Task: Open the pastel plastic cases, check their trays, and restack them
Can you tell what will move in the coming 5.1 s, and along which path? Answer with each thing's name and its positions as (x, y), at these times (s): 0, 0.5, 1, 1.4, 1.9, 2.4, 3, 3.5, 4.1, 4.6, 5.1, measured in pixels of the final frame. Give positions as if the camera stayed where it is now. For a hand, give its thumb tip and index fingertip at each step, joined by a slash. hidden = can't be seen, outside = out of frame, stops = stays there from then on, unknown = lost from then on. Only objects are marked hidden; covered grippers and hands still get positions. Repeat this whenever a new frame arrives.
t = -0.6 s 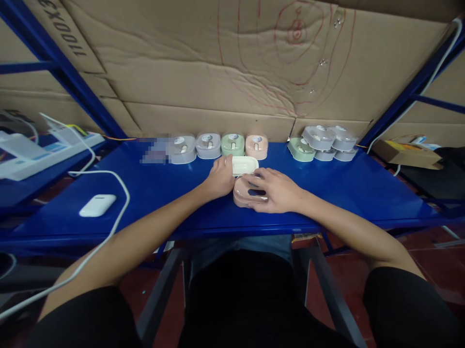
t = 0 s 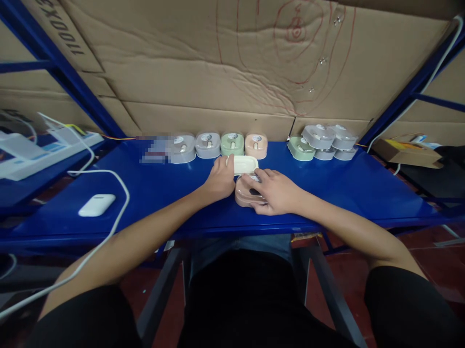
pink oval case shell: (250, 192) (250, 192) (256, 193) (265, 173) (259, 179) (286, 170) (280, 151) (279, 147) (278, 151) (280, 165) (340, 117)
cream oval tray: (246, 164) (246, 165) (254, 178) (262, 191) hidden hidden hidden hidden hidden hidden hidden
clear oval lid: (252, 185) (252, 184) (259, 186) (268, 166) (261, 174) (288, 165) (282, 147) (280, 143) (279, 147) (281, 160) (342, 112)
right hand: (252, 204)/(241, 179) (252, 207)/(241, 180) (261, 209)/(245, 176) (263, 190)/(257, 155) (257, 197)/(251, 163) (271, 177)/(288, 163) (281, 159)/(288, 148) (284, 157)/(289, 147) (272, 157)/(278, 149) (276, 172)/(280, 152) (332, 124)/(348, 111)

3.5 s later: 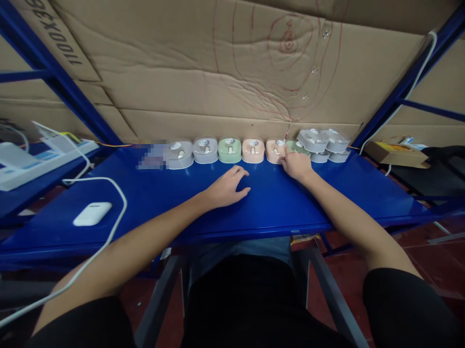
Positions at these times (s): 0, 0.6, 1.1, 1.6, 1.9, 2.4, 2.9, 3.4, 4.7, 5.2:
pink oval case shell: (275, 151) (274, 155) (277, 168) (332, 122) (325, 126) (331, 128) (319, 128) stops
clear oval lid: (277, 147) (275, 151) (278, 163) (334, 117) (328, 121) (333, 122) (321, 122) stops
pink oval case shell: (253, 151) (253, 151) (253, 151) (253, 151) (253, 151) (253, 151) (253, 151) (253, 151) (250, 182) (235, 176)
clear oval lid: (253, 147) (253, 147) (253, 147) (253, 147) (253, 147) (253, 147) (253, 147) (253, 147) (252, 179) (266, 165)
green oval case: (296, 148) (296, 148) (296, 148) (296, 148) (296, 148) (296, 148) (286, 152) stops
grey oval case: (312, 140) (312, 140) (312, 140) (312, 140) (312, 140) (312, 140) (300, 141) stops
grey oval case: (336, 141) (336, 141) (336, 141) (336, 141) (336, 141) (336, 141) (326, 145) stops
grey oval case: (319, 157) (319, 157) (319, 157) (319, 157) (319, 157) (319, 157) (308, 157) hidden (305, 157) (305, 157)
grey oval case: (339, 157) (339, 157) (339, 157) (339, 157) (339, 157) (339, 157) (328, 157) stops
left hand: (249, 189)/(250, 179) (249, 189)/(251, 179) (249, 190)/(251, 179) (249, 190)/(251, 178) (249, 190)/(250, 179) (249, 191)/(249, 179) (249, 191)/(250, 179) (249, 191)/(251, 179) (249, 199)/(248, 164) (227, 191)/(234, 168)
right hand: (281, 160)/(285, 151) (269, 161)/(274, 153) (273, 175)/(277, 155) (325, 127)/(339, 115) (327, 123)/(343, 116) unknown

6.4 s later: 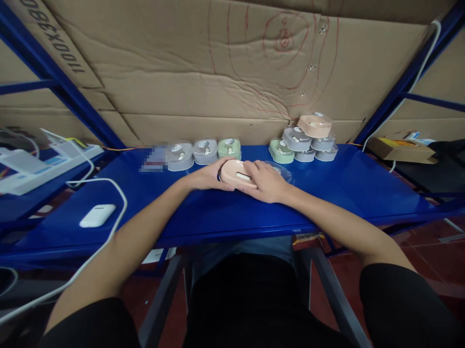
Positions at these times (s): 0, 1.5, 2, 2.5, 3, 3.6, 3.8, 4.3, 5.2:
pink oval case shell: (236, 175) (233, 203) (229, 204) (247, 175) (245, 180) (256, 172) (261, 172) (256, 157) (252, 152)
cream oval tray: hidden (231, 174) (235, 171) (245, 191) hidden hidden hidden hidden hidden
clear oval lid: (282, 173) (244, 178) (232, 197) (250, 170) (248, 175) (258, 168) (262, 167) (256, 153) (253, 148)
left hand: (234, 191)/(237, 159) (232, 186)/(234, 161) (232, 186)/(233, 165) (241, 197)/(242, 163) (245, 196)/(242, 165) (238, 178)/(236, 164) (242, 181)/(241, 178) (244, 182)/(245, 168) (206, 159)/(184, 150)
right hand: (237, 188)/(242, 172) (238, 199)/(229, 167) (231, 217)/(217, 190) (246, 189)/(239, 157) (244, 194)/(238, 165) (250, 186)/(263, 161) (248, 179)/(273, 159) (268, 166)/(263, 154) (256, 165)/(257, 150)

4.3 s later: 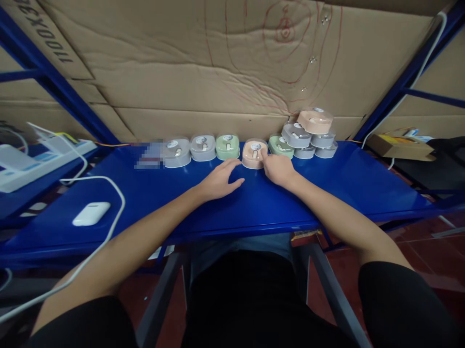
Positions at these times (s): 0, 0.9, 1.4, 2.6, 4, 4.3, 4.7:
grey oval case shell: (177, 153) (180, 148) (180, 149) (246, 173) (239, 175) (240, 172) (247, 164)
clear oval lid: (176, 148) (180, 144) (179, 145) (248, 164) (260, 166) (281, 167) (274, 165)
left hand: (242, 179)/(244, 165) (203, 156)/(181, 147) (206, 151)/(178, 145) (238, 182)/(246, 160) (237, 190)/(240, 159) (240, 188)/(241, 154) (231, 184)/(232, 154)
right hand: (267, 163)/(262, 151) (255, 162)/(256, 147) (255, 162)/(260, 144) (248, 181)/(244, 150) (246, 179)/(245, 157) (239, 185)/(238, 160) (246, 179)/(244, 152)

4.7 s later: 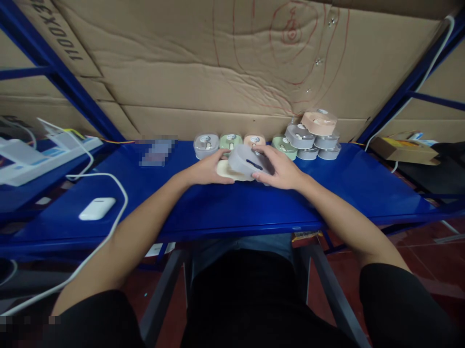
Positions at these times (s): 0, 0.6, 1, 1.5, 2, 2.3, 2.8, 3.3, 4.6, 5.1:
grey oval case shell: (251, 163) (246, 192) (246, 192) (241, 193) (242, 193) (243, 193) (241, 193) (246, 183) (245, 175) (240, 176)
clear oval lid: (277, 166) (266, 163) (267, 162) (242, 185) (244, 185) (245, 185) (243, 186) (249, 178) (245, 171) (240, 172)
left hand: (234, 183)/(235, 153) (232, 179)/(230, 155) (232, 180)/(231, 158) (233, 179)/(234, 164) (235, 179)/(237, 167) (236, 180)/(237, 171) (234, 178)/(236, 171) (233, 187)/(237, 157) (237, 189)/(244, 161) (232, 188)/(240, 165)
right hand: (249, 179)/(247, 151) (256, 168)/(260, 159) (261, 174)/(264, 153) (239, 204)/(226, 177) (242, 203)/(228, 177) (242, 203)/(229, 178) (240, 205)/(228, 179) (248, 201)/(233, 166) (250, 196)/(243, 161) (245, 198)/(238, 162)

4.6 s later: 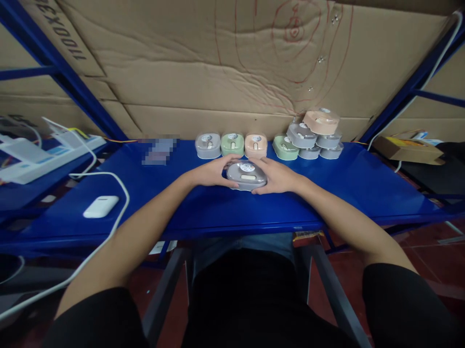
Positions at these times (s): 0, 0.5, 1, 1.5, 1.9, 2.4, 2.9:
grey oval case shell: (246, 175) (241, 176) (241, 178) (247, 166) (280, 128) (275, 129) (273, 133)
clear oval lid: (246, 170) (241, 171) (241, 173) (248, 160) (283, 124) (277, 125) (275, 129)
left hand: (238, 189)/(245, 160) (233, 188)/(241, 164) (235, 191)/(240, 168) (230, 154)/(227, 150) (242, 162)/(243, 146) (261, 157)/(261, 145) (236, 150)/(233, 139)
right hand: (251, 196)/(244, 160) (246, 197)/(239, 161) (246, 197)/(237, 162) (249, 186)/(246, 150) (271, 141)/(292, 115) (268, 137)/(287, 120) (267, 140)/(283, 129)

